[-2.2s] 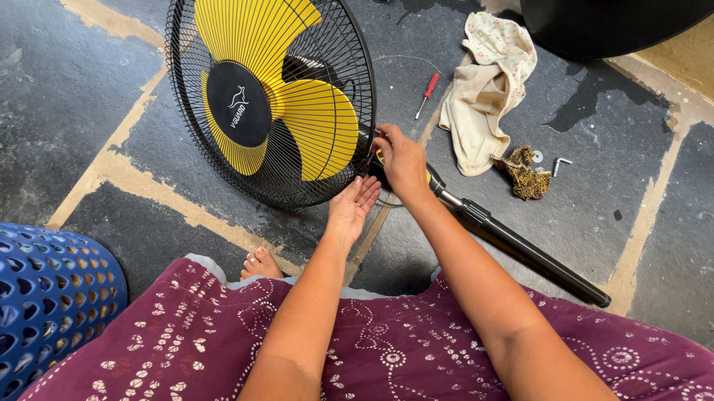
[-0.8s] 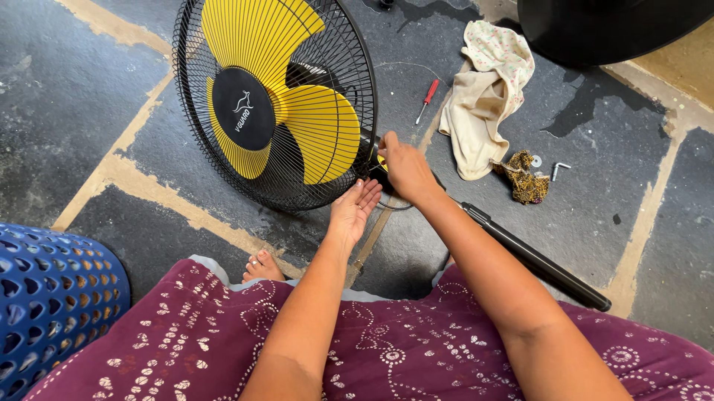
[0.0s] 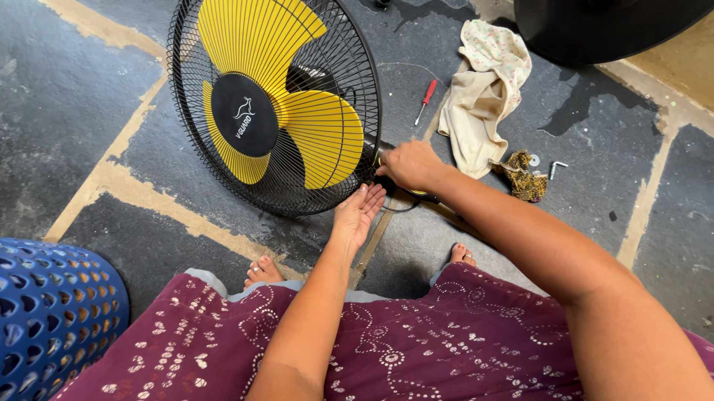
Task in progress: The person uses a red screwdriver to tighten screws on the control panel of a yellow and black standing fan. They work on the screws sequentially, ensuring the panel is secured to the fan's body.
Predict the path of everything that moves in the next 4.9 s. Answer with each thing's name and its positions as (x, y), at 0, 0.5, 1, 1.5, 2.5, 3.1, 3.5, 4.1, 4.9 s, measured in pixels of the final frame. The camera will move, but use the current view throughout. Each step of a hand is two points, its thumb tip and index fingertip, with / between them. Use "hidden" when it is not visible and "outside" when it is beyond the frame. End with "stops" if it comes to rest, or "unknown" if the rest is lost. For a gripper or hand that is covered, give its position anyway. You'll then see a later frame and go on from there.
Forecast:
right hand: (379, 173)/(394, 165) (397, 167)/(390, 162) (385, 163)/(388, 152) (389, 151)/(394, 145) (382, 152)/(382, 150) (384, 151)/(382, 145) (383, 163)/(383, 151) (386, 150)/(385, 137) (380, 148)/(386, 149)

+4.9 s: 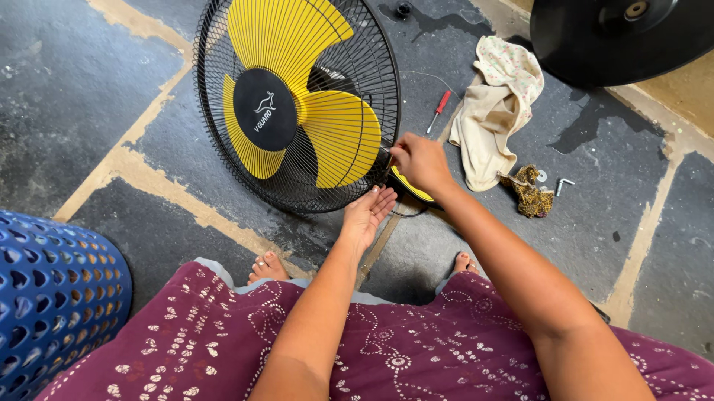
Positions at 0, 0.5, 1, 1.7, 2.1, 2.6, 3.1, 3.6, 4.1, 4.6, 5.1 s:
left hand: (376, 186)/(383, 187) (374, 186)/(382, 186) (375, 186)/(382, 187) (375, 186)/(382, 187) (377, 187)/(381, 198) (397, 163)/(390, 160) (395, 162)/(388, 159) (397, 165)/(387, 157) (392, 164)/(383, 160) (393, 165)/(387, 163) (395, 157)/(384, 158)

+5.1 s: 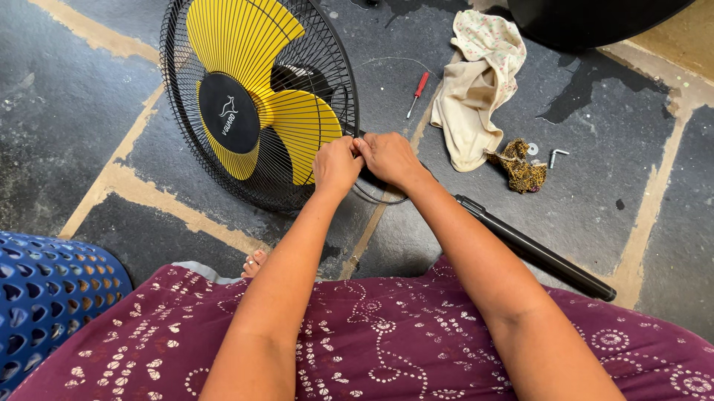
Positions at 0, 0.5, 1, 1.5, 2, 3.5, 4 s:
yellow and black standing fan: (287, 111) (285, 112) (284, 111) (278, 109) (283, 112) (291, 105) (307, 125)
left hand: (365, 151)/(354, 153) (367, 159)/(356, 158) (363, 157)/(353, 152) (365, 155)/(359, 154) (362, 157)/(355, 160) (189, 45)/(194, 46) (182, 63)/(190, 60)
right hand: (357, 141)/(367, 151) (362, 152)/(363, 146) (353, 146)/(368, 149) (360, 142)/(374, 149) (359, 147)/(367, 146) (377, 144)/(377, 137) (398, 93)/(394, 91)

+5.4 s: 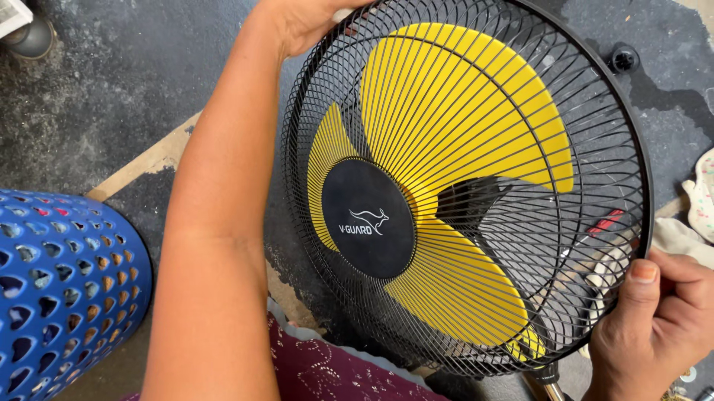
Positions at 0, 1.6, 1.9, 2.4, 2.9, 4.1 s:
yellow and black standing fan: (460, 212) (456, 213) (453, 212) (439, 214) (392, 190) (453, 163)
small red screwdriver: hidden hidden hidden hidden (561, 223) (595, 311)
left hand: (372, 4)/(378, 4) (559, 32)/(575, 33) (595, 60)/(591, 58) (574, 53)/(568, 47) (343, 67)/(336, 56) (330, 210)/(334, 202)
right hand: (646, 261)/(644, 265) (641, 252)/(633, 253) (632, 248)/(623, 247) (639, 251)/(615, 233) (548, 225)/(556, 194) (586, 313)/(582, 290)

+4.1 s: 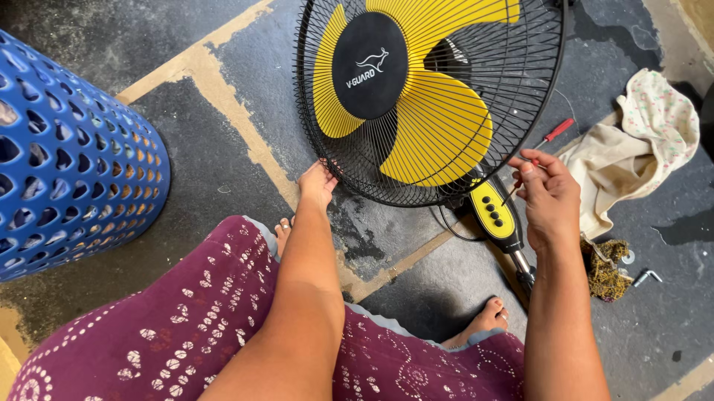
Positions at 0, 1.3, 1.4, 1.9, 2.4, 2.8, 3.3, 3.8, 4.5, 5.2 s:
yellow and black standing fan: (430, 95) (413, 94) (411, 92) (411, 91) (411, 92) (413, 92) (412, 92) (413, 95) (408, 86) (417, 90)
small red screwdriver: (531, 164) (477, 180) (471, 181) (469, 183) (470, 185) (463, 183) (460, 181) (456, 180) hidden hidden
left hand: (323, 161)/(326, 156) (416, 192)/(439, 199) (418, 193)/(440, 200) (432, 199)/(450, 200) (432, 195)/(446, 198) (432, 195)/(446, 198) (433, 195)/(445, 198) (450, 231)/(435, 238) (462, 178)/(455, 176) (461, 179)/(454, 176)
right hand: (525, 164)/(522, 154) (487, 178)/(486, 169) (482, 179)/(482, 170) (480, 181)/(478, 175) (478, 178)/(481, 174) (467, 168)/(474, 172) (464, 162)/(478, 178) (457, 163)/(472, 182) (466, 160)/(473, 179) (467, 169)/(469, 170)

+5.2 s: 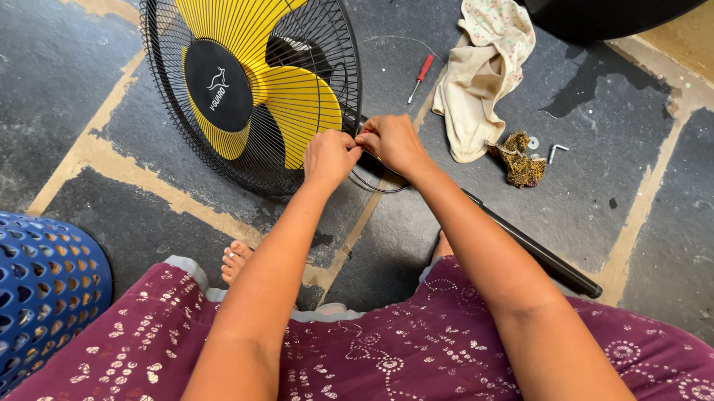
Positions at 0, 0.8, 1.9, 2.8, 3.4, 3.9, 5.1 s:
right hand: (360, 136)/(365, 137) (351, 124)/(370, 137) (362, 124)/(372, 135) (366, 146)/(370, 140) (361, 139)/(375, 142) (352, 128)/(360, 145) (365, 147)/(367, 142)

